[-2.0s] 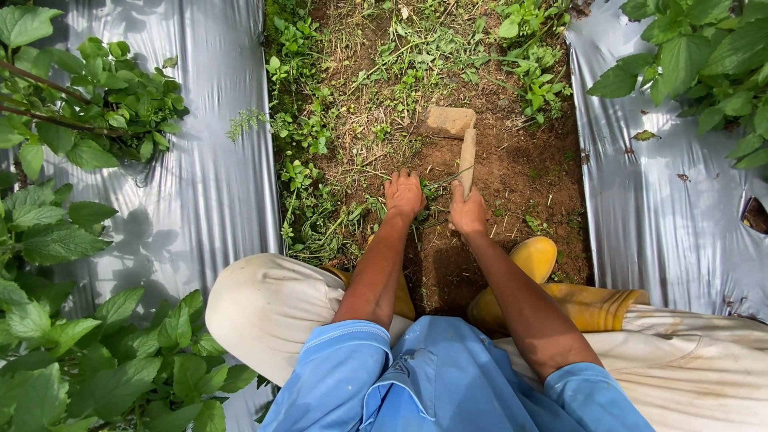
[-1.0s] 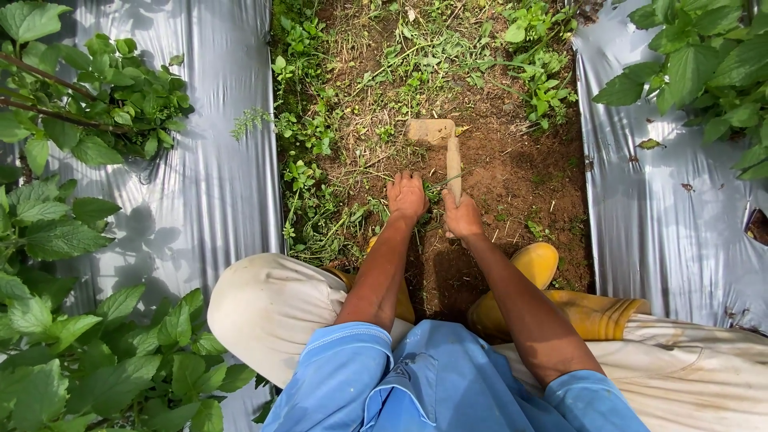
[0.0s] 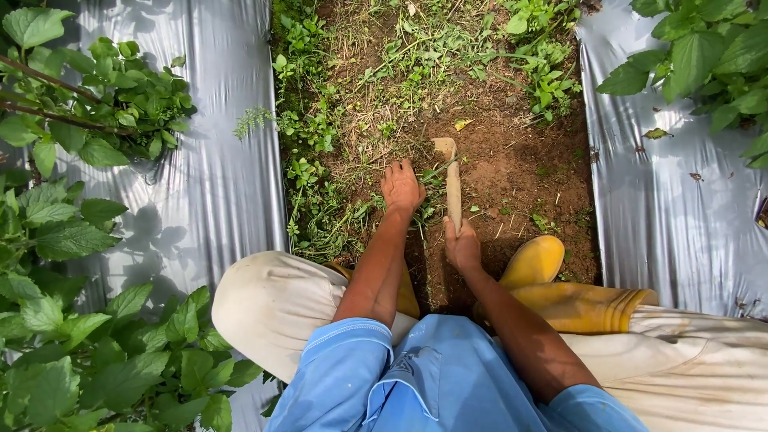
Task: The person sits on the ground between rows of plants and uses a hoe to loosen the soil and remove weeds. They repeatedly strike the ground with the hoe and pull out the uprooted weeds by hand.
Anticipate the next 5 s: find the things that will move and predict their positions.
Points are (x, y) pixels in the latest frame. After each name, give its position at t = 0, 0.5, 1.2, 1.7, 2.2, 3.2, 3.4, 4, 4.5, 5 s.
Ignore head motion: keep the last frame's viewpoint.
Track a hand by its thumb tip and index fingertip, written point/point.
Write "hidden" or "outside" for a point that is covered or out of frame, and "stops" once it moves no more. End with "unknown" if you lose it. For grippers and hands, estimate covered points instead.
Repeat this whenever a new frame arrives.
small hand hoe with wooden handle: (452, 175) (450, 157) (491, 165) (466, 161) (439, 131) (446, 117) (411, 127) (406, 144) (451, 114) (405, 156)
bunch of uprooted green weeds: (424, 202) (424, 203) (428, 210) (423, 221) (401, 221) stops
left hand: (420, 189)/(409, 169) (421, 192)/(403, 177) (425, 196)/(419, 180) (418, 194)/(413, 195) (394, 177)/(374, 154) (385, 183)/(380, 174) (381, 178)/(374, 172) (374, 173)/(368, 169) (374, 175)/(368, 172) (369, 175)/(360, 162)
right hand: (444, 220)/(448, 230) (451, 200)/(449, 210) (477, 204)/(473, 221) (453, 200)/(451, 216) (428, 175)/(428, 187) (424, 157)/(423, 166) (410, 166)/(416, 180) (406, 188)/(411, 199) (431, 157)/(432, 165) (409, 202)/(414, 210)

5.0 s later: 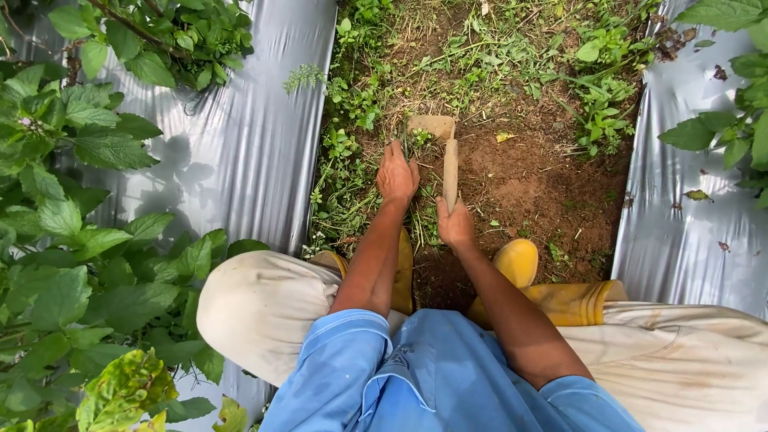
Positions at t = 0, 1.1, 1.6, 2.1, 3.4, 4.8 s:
small hand hoe with wooden handle: (450, 154) (442, 164) (454, 164) (437, 141) (441, 165) (463, 159)
left hand: (408, 163)/(402, 148) (419, 189)/(412, 189) (412, 191)/(414, 192) (411, 194)/(402, 189) (399, 180)/(386, 171) (403, 170)/(401, 162)
right hand: (442, 200)/(443, 209) (438, 206)/(437, 217) (470, 207)/(475, 217) (430, 187)/(442, 196) (454, 216)/(456, 213) (474, 217)/(479, 212)

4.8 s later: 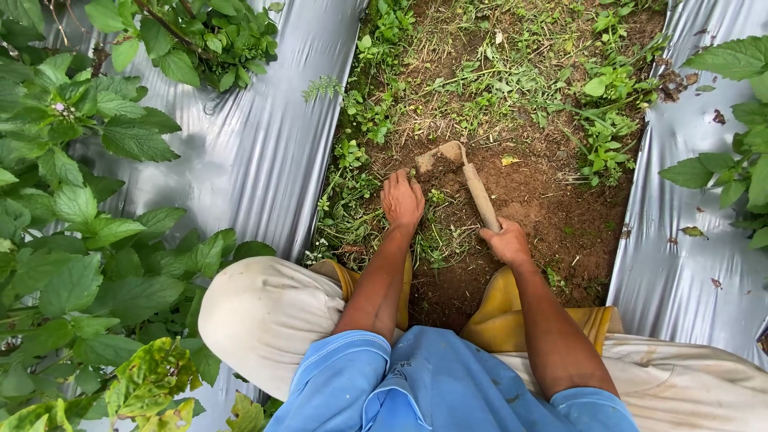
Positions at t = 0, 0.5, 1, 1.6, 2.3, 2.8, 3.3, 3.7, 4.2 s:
small hand hoe with wooden handle: (470, 178) (460, 147) (479, 139) (465, 155) (463, 152) (480, 131) (441, 145) (443, 161) (480, 145)
left hand: (411, 183)/(409, 176) (422, 187)/(419, 189) (420, 186)/(419, 187) (420, 184)/(418, 184) (423, 191)/(419, 187) (420, 191)/(418, 185) (404, 177)/(403, 171) (406, 179)/(404, 158) (414, 190)/(411, 181)
right hand: (477, 235)/(482, 230) (445, 202)/(451, 205) (458, 190)/(466, 188) (451, 208)/(456, 204) (450, 205)/(456, 201) (449, 184)/(456, 181) (436, 200)/(441, 195) (435, 219)/(442, 214) (446, 198)/(453, 196)

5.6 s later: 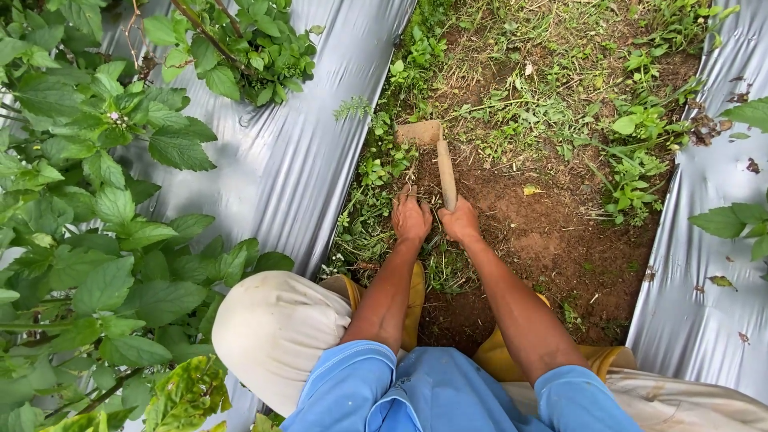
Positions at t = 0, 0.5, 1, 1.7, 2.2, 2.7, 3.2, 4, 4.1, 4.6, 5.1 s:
small hand hoe with wooden handle: (443, 156) (442, 160) (452, 214) (469, 183) (465, 216) (495, 216) (543, 230) (528, 237) (532, 237) (529, 249) (486, 258)
bunch of uprooted green weeds: (444, 264) (444, 264) (444, 264) (444, 264) (444, 264) (444, 264) (465, 269) (464, 252) (461, 254) (452, 252) (416, 232)
left hand: (423, 205)/(415, 188) (417, 201)/(415, 184) (420, 206)/(412, 192) (426, 212)/(419, 211) (435, 212)/(427, 199) (456, 216)/(436, 205) (505, 265)/(465, 232) (476, 270)/(468, 240) (481, 275)/(465, 247) (469, 274)/(471, 232) (432, 236)/(433, 211)
right hand: (440, 212)/(442, 208) (444, 217)/(448, 209) (458, 269)/(463, 262) (455, 239)/(460, 235) (456, 275)/(461, 269) (476, 274)/(480, 271) (512, 281)/(514, 281) (504, 290)/(505, 289) (502, 289)/(504, 287) (520, 305)/(521, 299) (474, 315)/(481, 307)

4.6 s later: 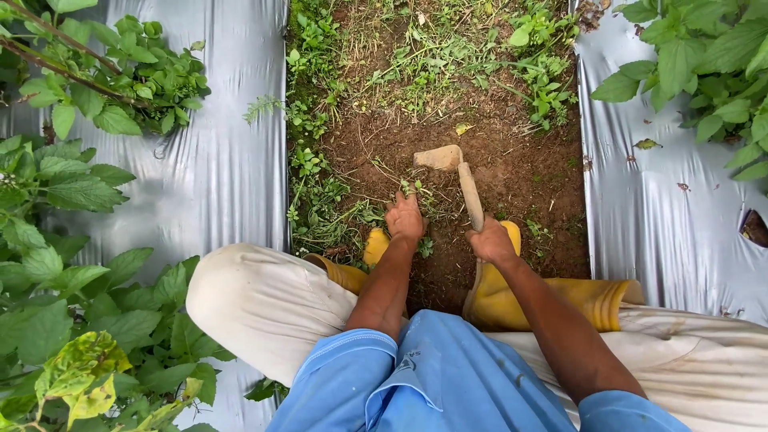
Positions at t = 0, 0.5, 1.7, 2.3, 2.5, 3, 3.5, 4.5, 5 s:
small hand hoe with wooden handle: (464, 178) (422, 198) (412, 184) (411, 145) (412, 143) (399, 168) (362, 172) (362, 145) (363, 146)
bunch of uprooted green weeds: (408, 210) (368, 203) (364, 199) (350, 200) (350, 199) (340, 217) (339, 241) (384, 231) (384, 231)
left hand: (428, 223)/(415, 184) (381, 201)/(374, 178) (384, 191)/(370, 179) (393, 180)/(368, 173) (396, 179)/(371, 170) (381, 191)/(358, 175) (373, 207)/(345, 199) (315, 177)/(298, 156) (332, 190)/(323, 179)
right hand: (474, 231)/(475, 226) (428, 253)/(435, 244) (425, 237)/(427, 234) (426, 169)/(447, 170) (434, 170)/(443, 162) (413, 202)/(414, 198) (409, 204)/(400, 188) (386, 189)/(385, 182) (372, 190)/(375, 187)

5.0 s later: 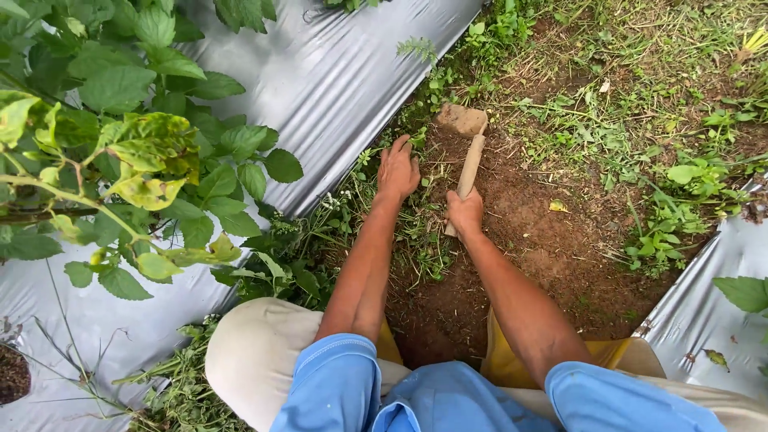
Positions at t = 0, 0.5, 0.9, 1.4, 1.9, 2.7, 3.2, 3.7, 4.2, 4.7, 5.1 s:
small hand hoe with wooden handle: (474, 151) (481, 163) (480, 161) (562, 139) (519, 142) (457, 208) (455, 178) (444, 188) (475, 168) (462, 170) (453, 208)
bunch of uprooted green weeds: (420, 230) (420, 230) (420, 230) (420, 230) (420, 230) (420, 230) (419, 243) (417, 250) stops
left hand: (413, 165)/(412, 148) (419, 168)/(413, 152) (418, 160)/(411, 149) (414, 166)/(410, 157) (411, 165)/(408, 156) (413, 174)/(414, 162) (414, 200)/(408, 205) (402, 196)/(388, 189) (395, 205)/(396, 206) (400, 196)/(384, 180) (394, 192)/(385, 160)
right hand: (448, 194)/(451, 194) (452, 206)/(457, 207) (449, 206)/(455, 208) (482, 174)/(499, 172) (471, 188)/(475, 185) (446, 266)/(451, 262) (442, 233)/(443, 230) (435, 243)/(437, 241) (445, 218)/(446, 215) (444, 224)/(445, 222) (457, 263)/(458, 262)

